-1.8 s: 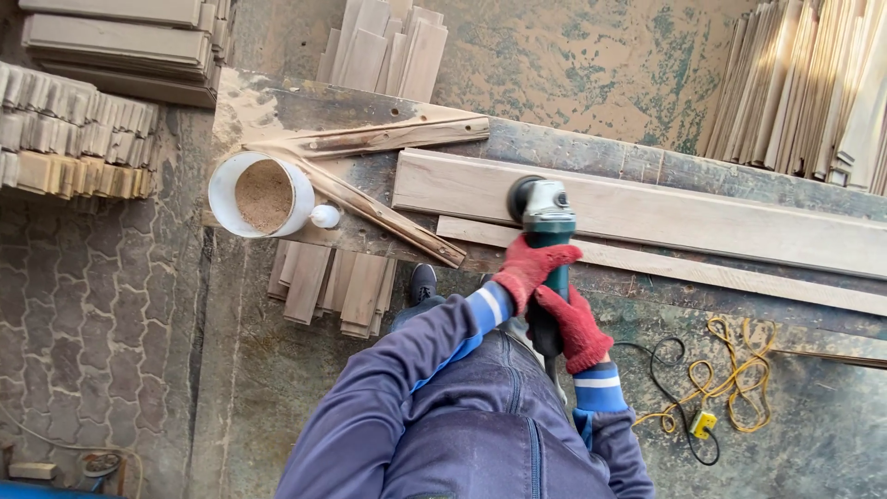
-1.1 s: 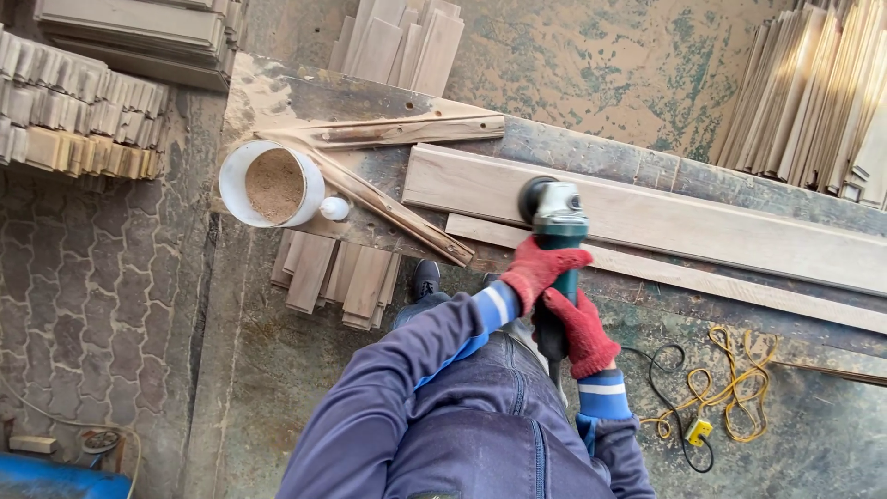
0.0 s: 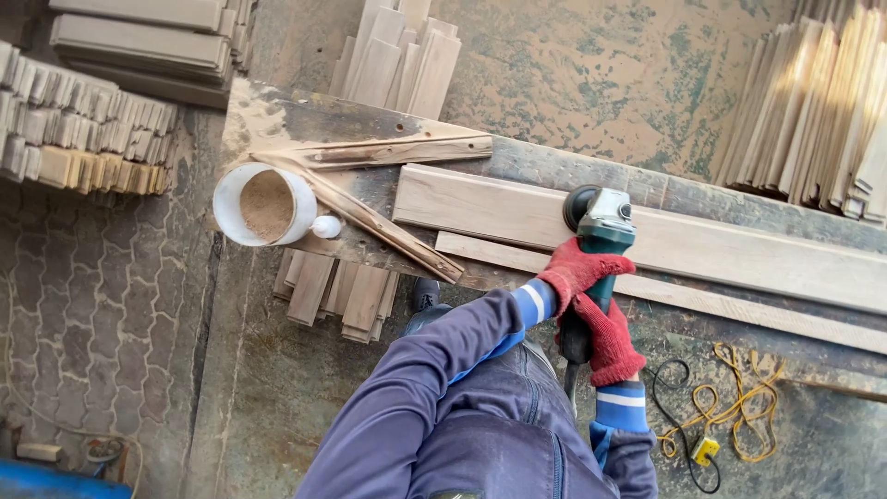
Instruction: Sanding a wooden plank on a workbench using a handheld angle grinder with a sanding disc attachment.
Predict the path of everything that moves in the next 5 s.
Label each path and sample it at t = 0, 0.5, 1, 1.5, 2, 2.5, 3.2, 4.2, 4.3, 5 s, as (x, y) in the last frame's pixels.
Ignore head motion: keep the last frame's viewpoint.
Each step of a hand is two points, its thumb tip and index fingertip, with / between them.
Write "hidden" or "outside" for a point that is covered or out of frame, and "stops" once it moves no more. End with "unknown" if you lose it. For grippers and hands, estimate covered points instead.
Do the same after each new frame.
teal angle grinder: (599, 254) (469, 229) (525, 250) (481, 254) (571, 267) (751, 310) (621, 291) (692, 301) (668, 298) (620, 296)
left hand: (630, 268)/(603, 248) (499, 217)/(479, 210) (559, 253)/(542, 235) (507, 249)/(486, 237) (604, 266)/(572, 253) (791, 319)/(744, 295) (659, 287)/(616, 274) (731, 312)/(693, 287) (709, 307)/(671, 281) (640, 299)/(613, 287)
right hand: (557, 295)/(568, 303) (444, 269)/(465, 265) (497, 285)/(511, 288) (456, 297)/(474, 289) (554, 308)/(564, 304) (725, 340)/(725, 347) (620, 335)/(625, 330) (670, 333)/(672, 340) (652, 333)/(657, 337) (617, 348)/(625, 339)

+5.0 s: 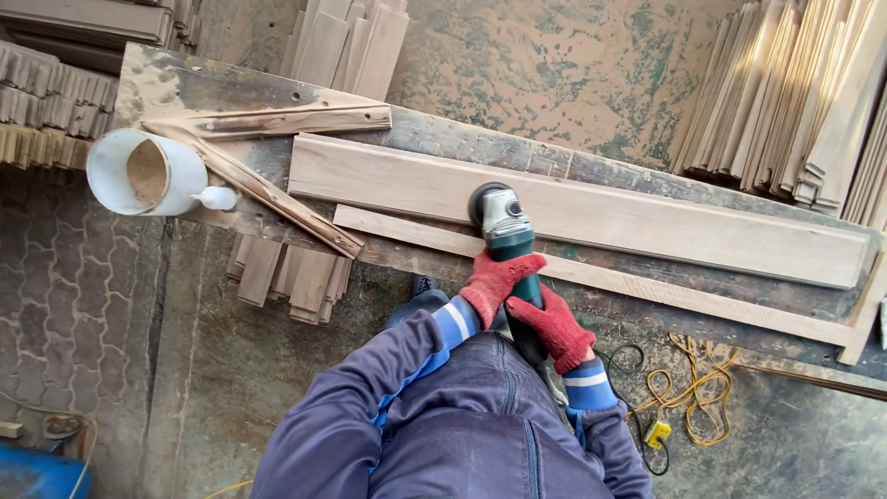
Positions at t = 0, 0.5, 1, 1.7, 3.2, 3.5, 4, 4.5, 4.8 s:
teal angle grinder: (513, 256) (491, 252) (587, 251) (491, 225) (527, 242) (577, 253) (561, 250) (493, 234) (427, 235)
left hand: (533, 259)/(514, 249) (525, 255)/(502, 242) (619, 262)/(599, 239) (522, 228)/(504, 211) (564, 248)/(536, 234) (611, 268)/(586, 245) (596, 261)/(573, 237) (521, 239)/(501, 226) (455, 237)/(438, 230)
right hand: (500, 306)/(515, 299) (480, 300)/(496, 296) (557, 281)/(564, 293) (471, 265)/(488, 267) (510, 291)/(524, 286) (544, 291)/(554, 298) (537, 294)/(550, 296) (469, 284)/(491, 283) (398, 284)/(424, 280)

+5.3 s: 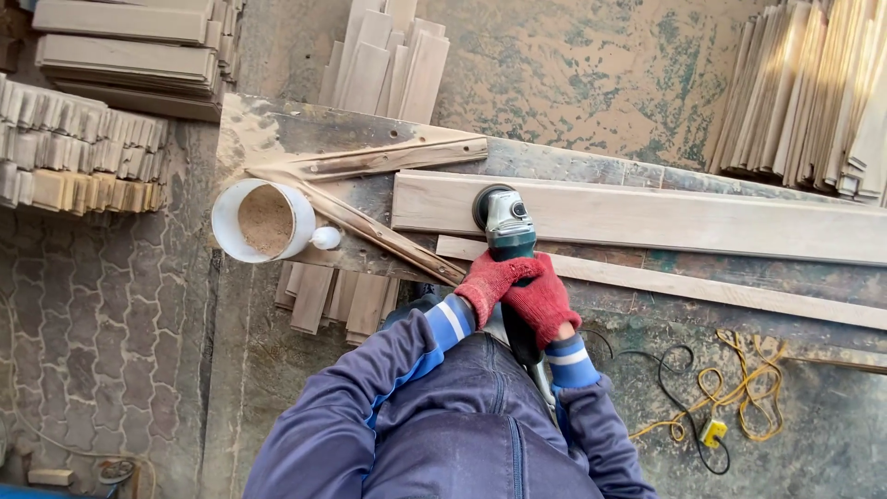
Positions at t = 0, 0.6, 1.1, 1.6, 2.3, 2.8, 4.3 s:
teal angle grinder: (514, 258) (637, 274) (698, 302) (683, 296) (642, 294) (569, 293) (502, 257)
wide wooden plank: (663, 219) (633, 228) (625, 251) (669, 240) stops
left hand: (545, 269)/(522, 253) (535, 197)/(538, 193) (570, 226)/(567, 213) (453, 214)/(450, 191) (448, 206)/(449, 193) (450, 203)/(451, 191) (430, 235)/(427, 216)
right hand: (490, 287)/(521, 263) (596, 282)/(634, 277) (659, 300)/(693, 303) (643, 300)/(677, 295) (604, 303)/(630, 292) (528, 311)/(562, 290) (470, 284)/(500, 252)

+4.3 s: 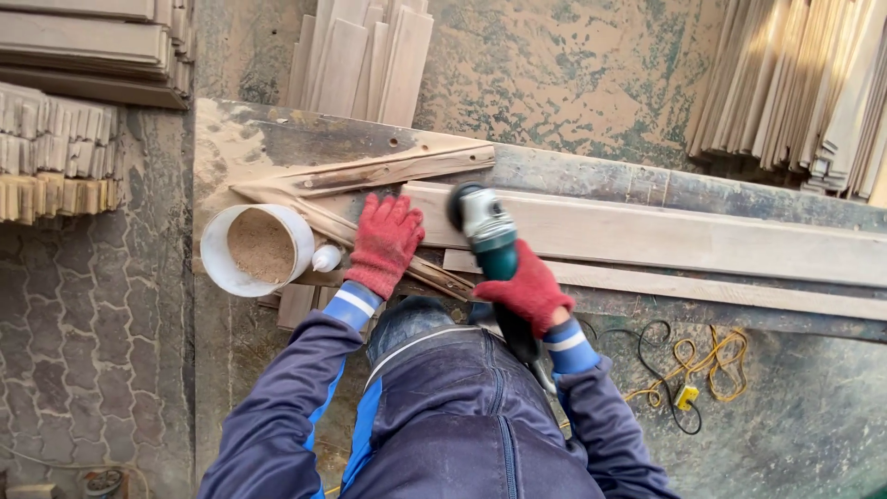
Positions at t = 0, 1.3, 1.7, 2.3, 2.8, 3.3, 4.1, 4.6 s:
teal angle grinder: (498, 261) (495, 283) (620, 300) (537, 284) (489, 294) (517, 292) (672, 297) (832, 318)
wide wooden plank: (668, 237) (649, 239) (659, 246) (672, 248) (670, 250) (675, 256) (647, 237) (664, 239)
left hand: (421, 230)/(418, 209) (408, 228)/(412, 212) (410, 229)/(414, 215) (409, 241)/(409, 228) (412, 245)/(412, 238) (397, 244)/(401, 242) (604, 208)/(588, 204) (618, 206)/(599, 209)
right hand: (464, 291)/(495, 254) (458, 313)/(498, 277) (583, 304)/(615, 293) (501, 302)/(535, 269) (462, 319)/(494, 274) (486, 313)/(524, 277) (646, 315)/(669, 292) (806, 309)/(827, 310)

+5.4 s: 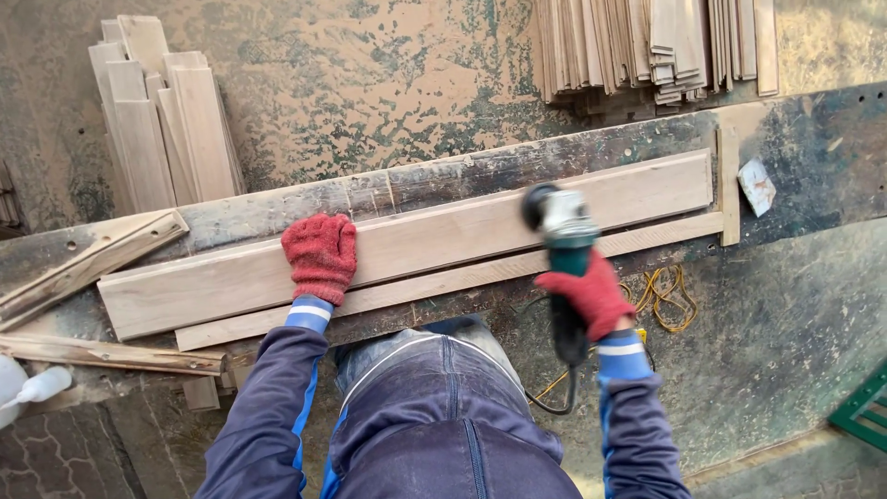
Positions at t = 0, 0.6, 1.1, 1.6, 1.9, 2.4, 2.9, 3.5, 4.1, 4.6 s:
teal angle grinder: (567, 263) (477, 275) (559, 256) (494, 265) (659, 258) (557, 293) (491, 294) (479, 293) (500, 286) (502, 303)
wide wooden plank: (421, 240) (416, 242) (409, 246) (412, 246) (397, 252) (415, 246) (411, 244) (413, 246) (397, 248) (399, 245)
left hand: (355, 223)/(346, 233) (355, 227)/(344, 236) (353, 227)/(343, 237) (352, 229)/(343, 240) (348, 230)/(337, 240) (345, 230)/(335, 238) (345, 231)/(336, 235) (348, 232)/(341, 233) (342, 229)/(336, 240) (338, 223)/(328, 244)
right hand: (526, 280)/(556, 253) (447, 304)/(479, 265) (530, 266)/(552, 246) (460, 289)/(490, 254) (631, 264)/(654, 255) (517, 312)/(550, 285) (455, 324)/(491, 283) (441, 326)/(476, 286) (463, 309)/(497, 278) (471, 335)/(501, 296)

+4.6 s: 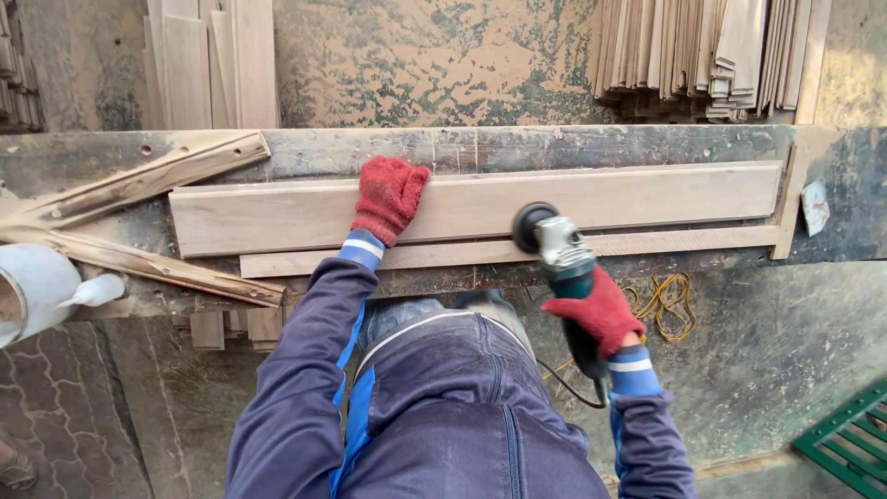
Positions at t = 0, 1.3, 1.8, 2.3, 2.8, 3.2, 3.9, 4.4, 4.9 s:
teal angle grinder: (571, 281) (488, 254) (612, 246) (481, 246) (471, 248) (545, 258) (495, 248) (695, 246) (643, 231)
left hand: (430, 170)/(410, 190) (408, 163)/(416, 186) (415, 190)/(397, 173) (368, 189)/(341, 180) (348, 180)/(338, 175) (345, 178)/(335, 175) (351, 182)/(343, 179) (353, 173)/(349, 164) (347, 171)/(340, 162)
right hand: (537, 307)/(567, 275) (466, 286)/(493, 240) (578, 257)/(607, 243) (451, 278)/(484, 235) (438, 277)/(471, 241) (508, 283)/(544, 255) (471, 280)/(499, 236) (674, 253)/(689, 243) (618, 243)/(637, 229)

